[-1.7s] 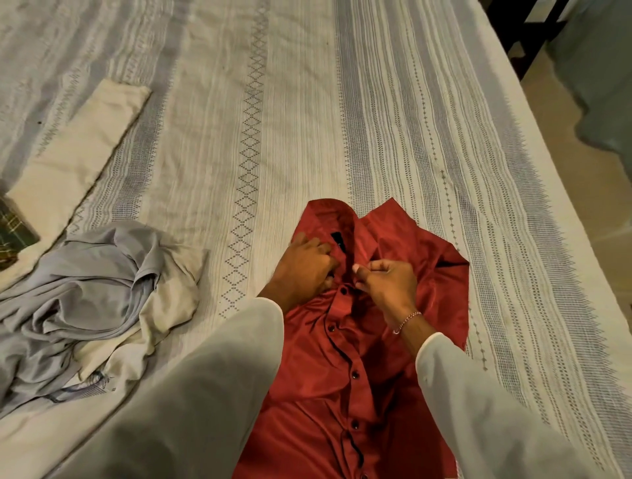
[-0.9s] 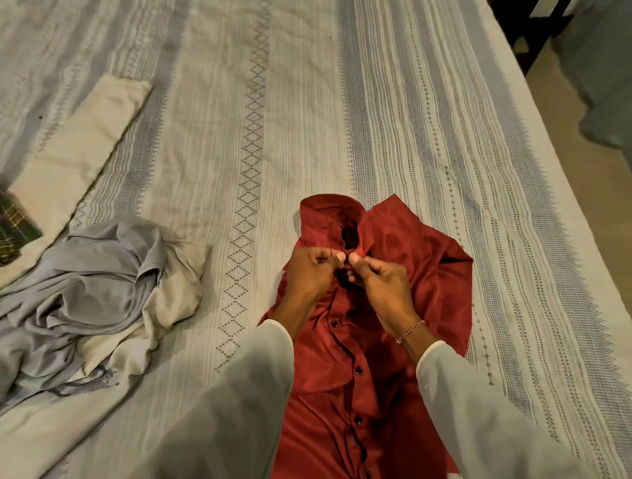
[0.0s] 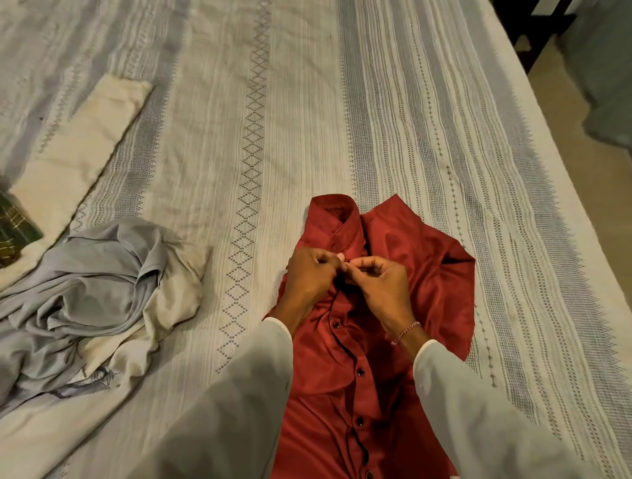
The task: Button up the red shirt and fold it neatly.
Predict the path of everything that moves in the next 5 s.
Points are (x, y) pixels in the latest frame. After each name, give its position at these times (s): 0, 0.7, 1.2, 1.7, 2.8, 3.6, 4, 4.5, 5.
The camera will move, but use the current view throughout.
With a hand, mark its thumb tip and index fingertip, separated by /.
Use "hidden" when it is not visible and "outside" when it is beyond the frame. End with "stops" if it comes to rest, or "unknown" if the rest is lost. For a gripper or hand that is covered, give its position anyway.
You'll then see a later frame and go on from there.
red button-up shirt: (361, 383) (361, 377) (366, 371) (364, 372) (363, 373) (362, 375) (362, 375) (364, 373) (357, 354)
left hand: (341, 253)/(346, 266) (350, 280)/(339, 272) (340, 229)/(328, 244) (306, 232)/(322, 231) (317, 229)/(318, 230) (314, 249)/(308, 244) (305, 233)/(303, 246) (315, 246)/(310, 260) (320, 251)/(309, 230)
right hand: (345, 267)/(346, 267) (356, 223)/(366, 239) (358, 232)/(360, 253) (376, 237)/(363, 233) (368, 229)/(361, 228) (372, 252)/(382, 243) (378, 245)/(374, 241) (380, 257)/(378, 254) (368, 247)/(362, 211)

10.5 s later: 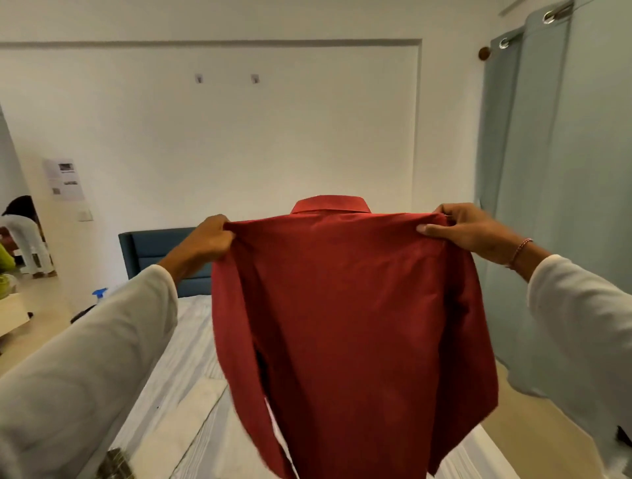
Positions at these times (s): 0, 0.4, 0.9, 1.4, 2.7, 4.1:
red button-up shirt: (348, 351) (336, 346) (337, 345) (328, 365) outside outside
left hand: (226, 236)/(230, 240) (204, 238)/(217, 238) (223, 224)/(218, 231) (198, 240)/(203, 239) (248, 410)/(250, 402) (303, 453)/(302, 440)
right hand: (417, 229)/(426, 230) (424, 219)/(417, 232) (426, 199)/(427, 195) (442, 223)/(435, 222) (514, 366)/(507, 360) (410, 435)/(409, 422)

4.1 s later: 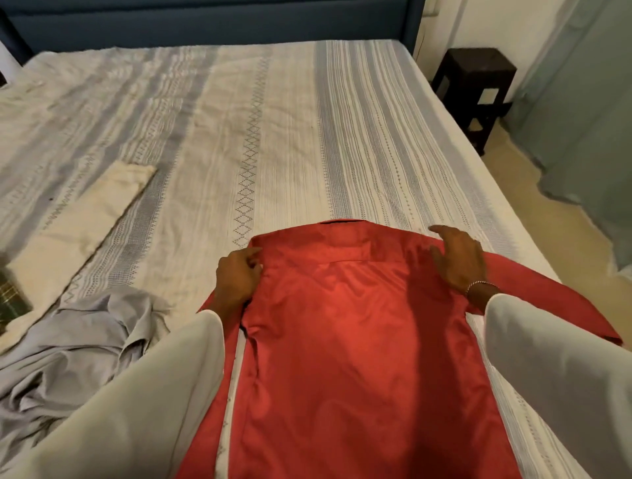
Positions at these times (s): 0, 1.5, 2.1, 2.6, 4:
red button-up shirt: (360, 370) outside outside outside outside
left hand: (258, 267)/(259, 250) outside outside outside outside
right hand: (432, 250)/(434, 233) outside outside outside outside

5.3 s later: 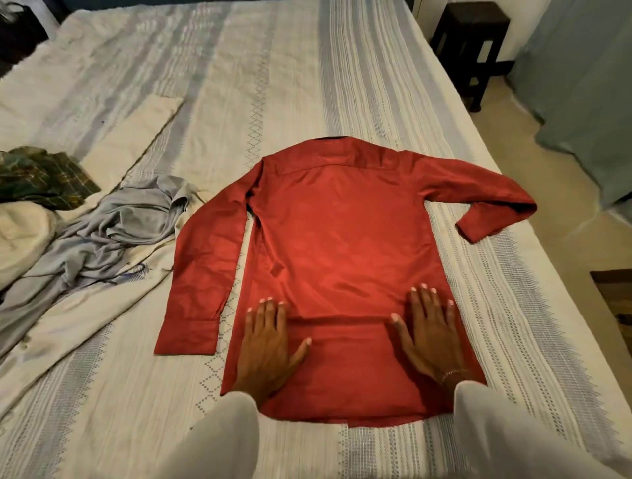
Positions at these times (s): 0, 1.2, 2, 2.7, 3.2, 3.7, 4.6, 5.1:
red button-up shirt: (344, 272) (343, 252) (336, 230) (330, 230) (354, 229) (358, 223) (322, 220) (323, 218)
left hand: (310, 338)/(280, 309) (306, 226)/(288, 208) (301, 178)/(284, 165) (299, 168)/(285, 150) (393, 179)/(388, 153) (382, 154)/(391, 139) (346, 137)/(349, 140) (353, 168)/(348, 166)
right hand: (396, 314)/(414, 289) (386, 214)/(399, 199) (363, 169)/(368, 154) (362, 160)/(369, 146) (425, 166)/(439, 163) (412, 203)/(428, 207) (340, 240)/(352, 208) (382, 193)/(389, 197)

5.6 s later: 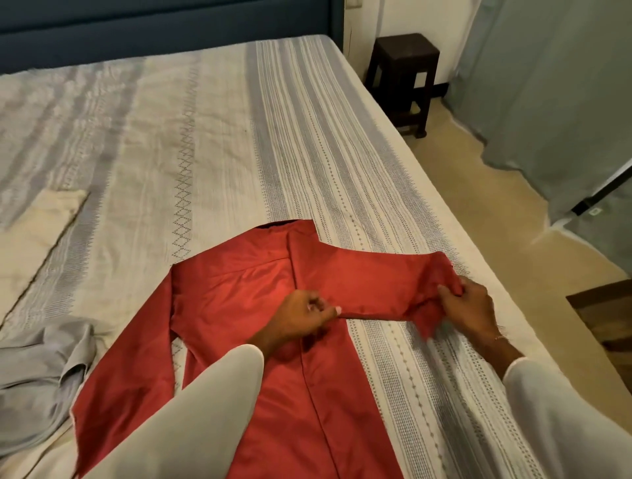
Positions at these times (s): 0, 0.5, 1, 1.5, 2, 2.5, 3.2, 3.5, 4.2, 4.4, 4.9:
red button-up shirt: (284, 373) (251, 389) (258, 392) (261, 407) (278, 444) (273, 459) (272, 443) (273, 442) (272, 424) (274, 427) (277, 429)
left hand: (338, 308)/(328, 316) (223, 271)/(219, 280) (162, 329)/(124, 329) (314, 422)/(303, 446) outside outside outside (327, 449)/(319, 469) (309, 401)/(299, 410) (311, 380)/(306, 389) (292, 346)/(272, 328)
right hand: (439, 288)/(440, 295) (247, 327)/(239, 310) (296, 391)/(293, 380) outside outside outside outside outside outside outside outside

